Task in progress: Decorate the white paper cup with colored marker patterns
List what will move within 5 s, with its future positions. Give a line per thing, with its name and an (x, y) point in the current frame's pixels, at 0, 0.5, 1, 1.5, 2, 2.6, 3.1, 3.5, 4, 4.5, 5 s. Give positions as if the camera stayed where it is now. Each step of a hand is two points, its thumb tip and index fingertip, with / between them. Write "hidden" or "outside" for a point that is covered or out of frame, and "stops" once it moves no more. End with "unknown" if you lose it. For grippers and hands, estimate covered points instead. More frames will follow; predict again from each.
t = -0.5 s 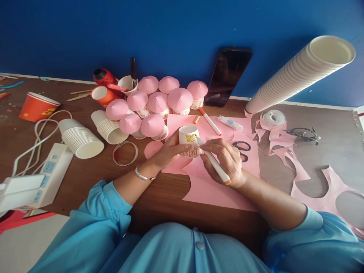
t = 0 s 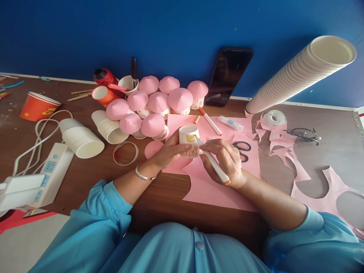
white marker with orange end: (214, 162) (212, 166) (210, 168) (214, 165) (213, 164) (212, 163) (211, 164) (210, 167) (209, 170) (215, 164) (214, 163)
right hand: (203, 153)/(201, 149) (202, 157)/(198, 153) (200, 159)/(196, 154) (204, 157)/(201, 151) (204, 157)/(200, 150) (202, 155)/(199, 151) (201, 156)/(198, 152) (200, 158)/(197, 154) (198, 160)/(194, 156) (204, 155)/(202, 151) (204, 154)/(201, 151)

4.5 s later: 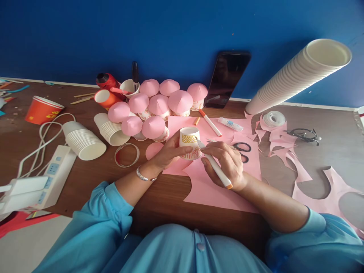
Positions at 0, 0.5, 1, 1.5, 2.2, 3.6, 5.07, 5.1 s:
white marker with orange end: (215, 165) (214, 164) (212, 166) (210, 168) (209, 170) (214, 163) (209, 169) (209, 169)
right hand: (204, 156)/(202, 152) (204, 155)/(201, 153) (203, 156)/(199, 153) (201, 160)/(197, 156) (199, 161)/(194, 155) (204, 154)/(201, 152) (200, 160)/(196, 155) (200, 160)/(196, 156)

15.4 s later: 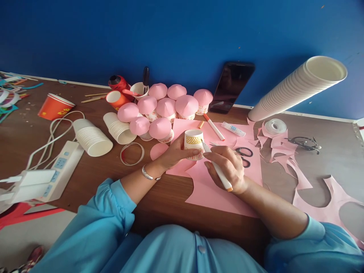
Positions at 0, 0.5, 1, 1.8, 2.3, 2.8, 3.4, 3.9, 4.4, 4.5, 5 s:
white paper cup with drawn patterns: (194, 144) (195, 144) (195, 145) (195, 142) (196, 139) (198, 140) (193, 137) (194, 139) stops
white marker with orange end: (217, 168) (230, 165) (221, 170) (220, 153) (222, 152) (222, 152) (220, 178) (218, 177) (216, 176) stops
left hand: (201, 151)/(199, 137) (200, 151)/(200, 136) (202, 153)/(201, 137) (192, 143)/(199, 134) (192, 139)/(198, 132) (197, 158)/(202, 133) (198, 154)/(196, 125) (201, 154)/(197, 127) stops
right hand: (208, 160)/(203, 152) (215, 156)/(210, 147) (209, 159)/(208, 157) (199, 158)/(209, 142) (205, 153)/(210, 141) (205, 153)/(209, 141) (209, 172)/(205, 162) (206, 166)/(205, 164) stops

